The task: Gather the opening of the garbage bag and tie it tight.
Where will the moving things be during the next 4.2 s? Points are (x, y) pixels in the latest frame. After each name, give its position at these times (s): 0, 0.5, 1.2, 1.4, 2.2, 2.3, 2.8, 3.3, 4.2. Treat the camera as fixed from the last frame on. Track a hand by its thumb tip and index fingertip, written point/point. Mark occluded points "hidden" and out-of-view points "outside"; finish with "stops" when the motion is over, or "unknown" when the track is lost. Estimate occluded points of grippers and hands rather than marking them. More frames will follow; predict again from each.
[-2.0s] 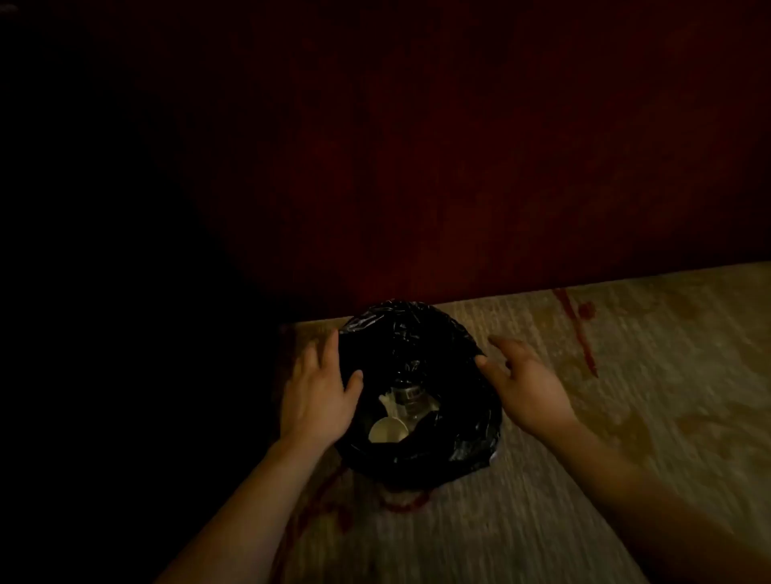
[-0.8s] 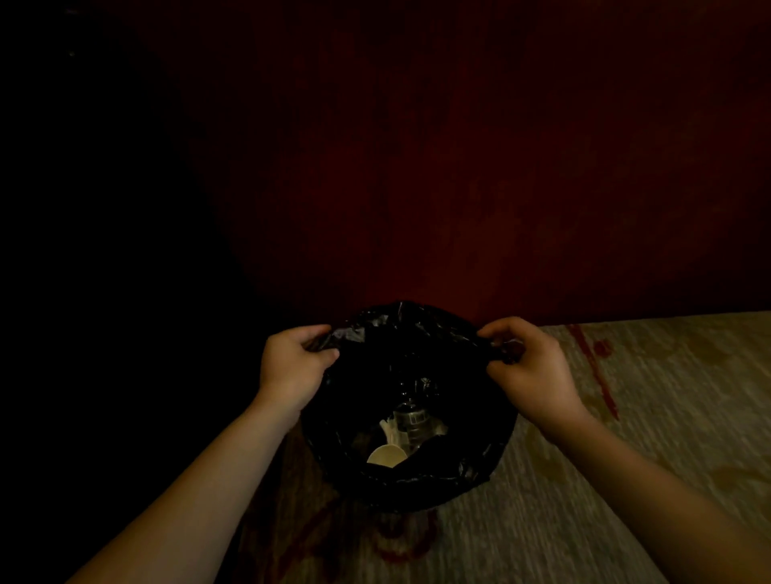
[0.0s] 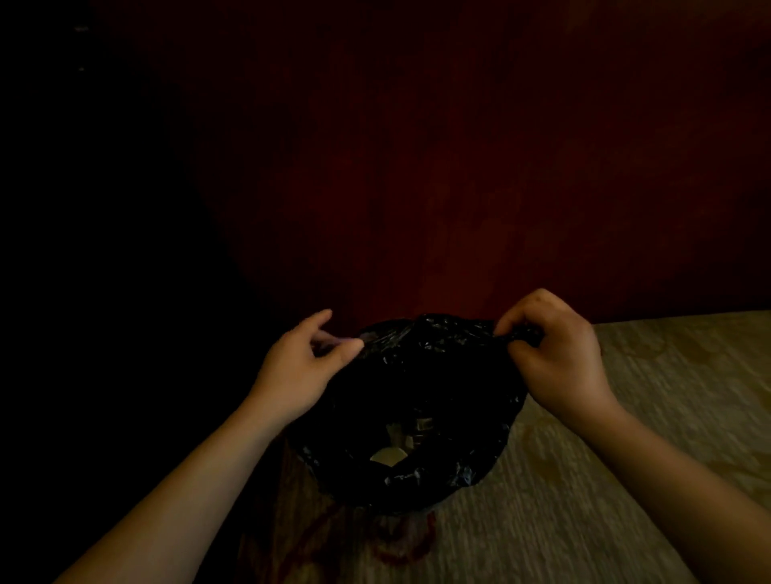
black drawstring garbage bag with cup and bottle trash: (407, 412) (397, 396) (412, 391) (418, 386) (421, 396) (413, 390) (393, 389) (410, 353) (417, 391)
left hand: (355, 335)/(340, 312) (330, 313)/(328, 301) (323, 302)/(320, 295) (316, 294)/(311, 287) (328, 309)/(314, 309) (332, 318)/(317, 298) (276, 339)/(276, 311) (314, 226)/(316, 191) (371, 182)/(369, 133)
right hand: (512, 340)/(497, 333) (496, 421)/(485, 389) (519, 382)/(507, 333) (530, 365)/(527, 327) (515, 334)/(516, 308) (509, 331)/(512, 300) (505, 308)/(500, 286) (503, 216)/(469, 202) (358, 237)/(348, 201)

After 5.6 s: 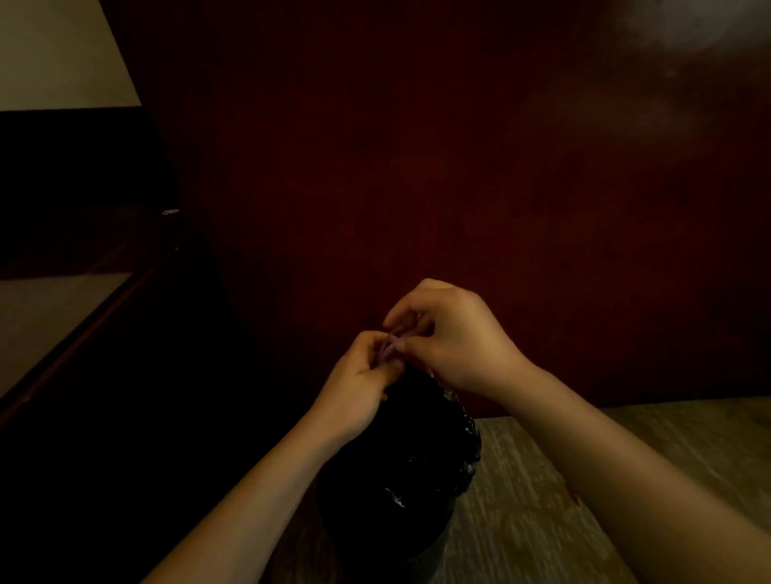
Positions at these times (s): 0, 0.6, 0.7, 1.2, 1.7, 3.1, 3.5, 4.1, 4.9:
black drawstring garbage bag with cup and bottle trash: (404, 458) (399, 459) (395, 457) (388, 458) (386, 465) (377, 481) (382, 479) (380, 461) (395, 478)
left hand: (402, 356)/(401, 346) (410, 359)/(412, 374) (405, 348)/(409, 365) (371, 342)/(385, 352) (370, 342)/(383, 357) (381, 354)/(372, 385) (379, 384)/(388, 376) (374, 346)/(370, 343) (350, 465)/(344, 477)
right hand: (397, 340)/(387, 323) (397, 351)/(391, 338) (421, 331)/(416, 321) (403, 396)/(404, 394) (375, 365)/(371, 378) (385, 359)/(380, 361) (388, 396)/(384, 395) (381, 336)/(382, 329) (482, 356)/(481, 357)

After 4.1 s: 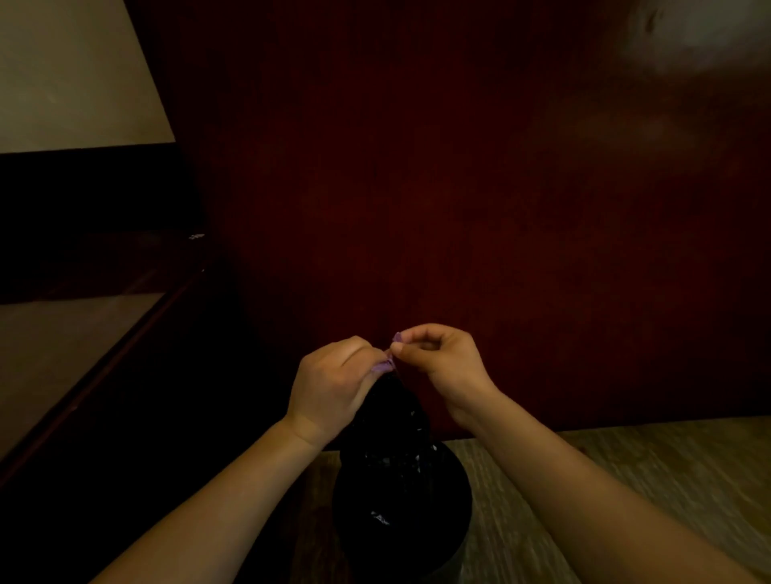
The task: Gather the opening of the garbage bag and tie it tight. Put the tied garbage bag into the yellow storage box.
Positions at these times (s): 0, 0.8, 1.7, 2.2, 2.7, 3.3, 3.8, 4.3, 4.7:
black drawstring garbage bag with cup and bottle trash: (395, 472) (409, 491) (405, 494) (405, 431) (421, 203) hidden hidden hidden hidden
left hand: (388, 360)/(383, 357) (365, 479)/(359, 490) (406, 465)/(400, 425) (399, 372)/(393, 333) (428, 162)/(430, 126) unknown
right hand: (394, 350)/(395, 343) (493, 370)/(493, 371) (418, 437)/(408, 428) (424, 346)/(426, 349) (473, 126)/(479, 129) unknown

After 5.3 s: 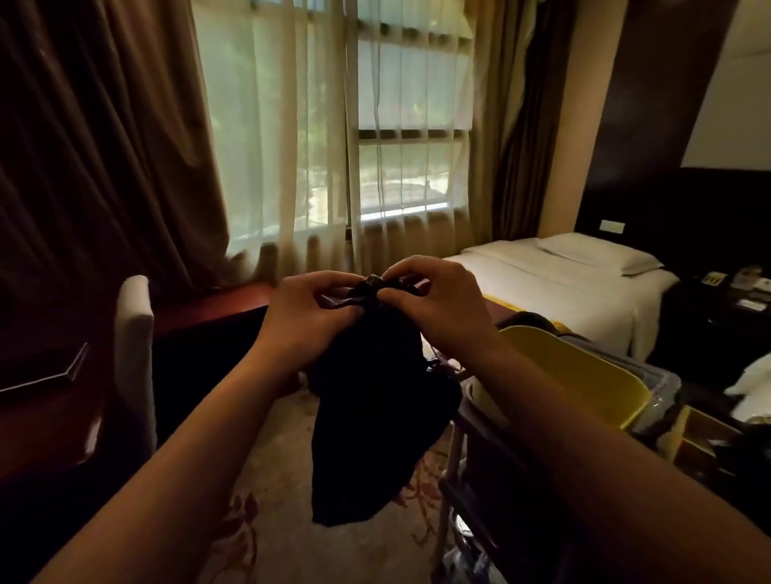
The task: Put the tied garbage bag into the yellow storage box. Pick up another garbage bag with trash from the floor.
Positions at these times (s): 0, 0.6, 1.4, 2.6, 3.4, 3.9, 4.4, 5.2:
black drawstring garbage bag with cup and bottle trash: (376, 407) (435, 232) (535, 278) (549, 389) (525, 380) hidden hidden hidden
left hand: (363, 312)/(371, 283) (468, 153)/(476, 131) (550, 239)/(561, 220) (545, 361)/(553, 352) (436, 322)/(431, 294) (337, 308)/(335, 284) (309, 297)/(304, 281) (314, 287)/(308, 280)
right hand: (381, 292)/(381, 280) (483, 133)/(491, 124) (568, 225)/(572, 217) (550, 393)/(551, 384) (455, 315)/(457, 299) (362, 298)/(366, 288) (337, 291)/(341, 283) (336, 279)/(338, 273)

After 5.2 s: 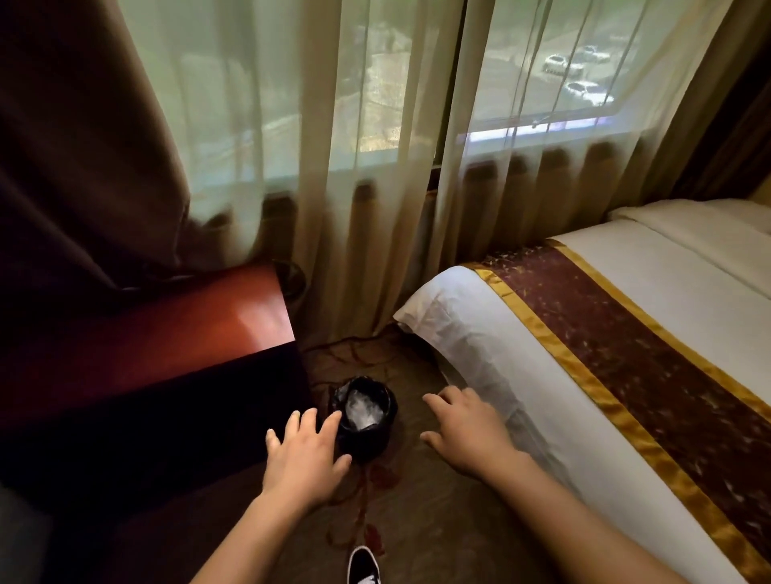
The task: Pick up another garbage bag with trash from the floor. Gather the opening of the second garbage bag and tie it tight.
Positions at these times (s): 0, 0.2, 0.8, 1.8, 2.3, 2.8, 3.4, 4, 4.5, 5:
left hand: (351, 449)/(336, 402) (357, 402)/(345, 370) (362, 385)/(347, 372) (342, 405)/(328, 401) (332, 408)/(331, 409) (332, 404)/(333, 406) (328, 403)/(325, 391) (344, 417)/(332, 410) (341, 435)/(328, 411) (331, 414)/(328, 396)
right hand: (419, 429)/(424, 391) (406, 384)/(410, 354) (393, 363)/(391, 348) (375, 374)/(378, 373) (382, 380)/(380, 382) (377, 369)/(379, 368) (379, 374)/(381, 368) (379, 371)/(379, 366) (372, 369)/(373, 366) (381, 360)/(378, 358)

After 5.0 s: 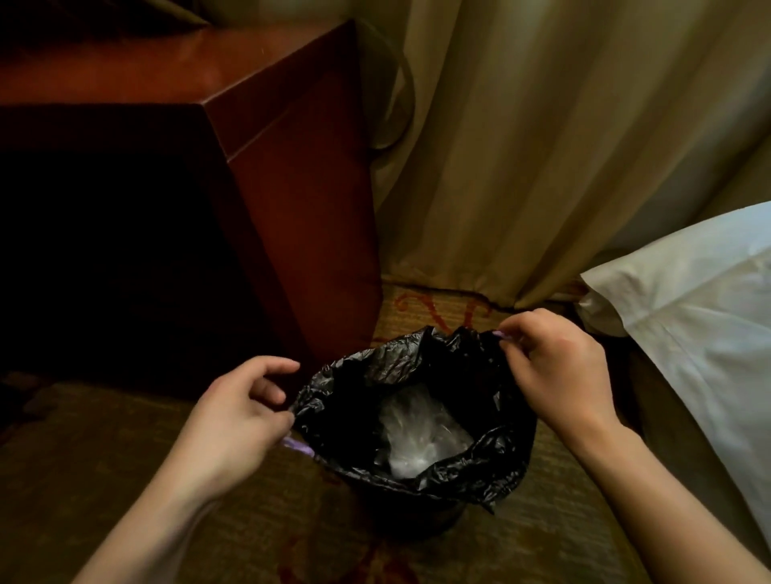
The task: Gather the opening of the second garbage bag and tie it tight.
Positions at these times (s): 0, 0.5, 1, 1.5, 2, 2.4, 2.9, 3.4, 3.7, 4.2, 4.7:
left hand: (291, 418)/(302, 365) (310, 365)/(311, 331) (321, 302)/(333, 275) (374, 303)/(374, 290) (393, 322)/(369, 256) (388, 303)/(410, 310) (430, 308)/(443, 337) (407, 302)/(426, 327) (412, 349)/(420, 338) (417, 314)/(410, 315) (403, 349)/(404, 331)
right hand: (507, 343)/(500, 334) (505, 305)/(509, 304) (502, 267)/(503, 264) (438, 289)/(434, 272) (391, 299)/(393, 303) (414, 303)/(406, 297) (380, 289)/(377, 275) (416, 308)/(419, 311) (422, 347)/(419, 346) (416, 310)/(395, 310) (441, 315)/(435, 314)

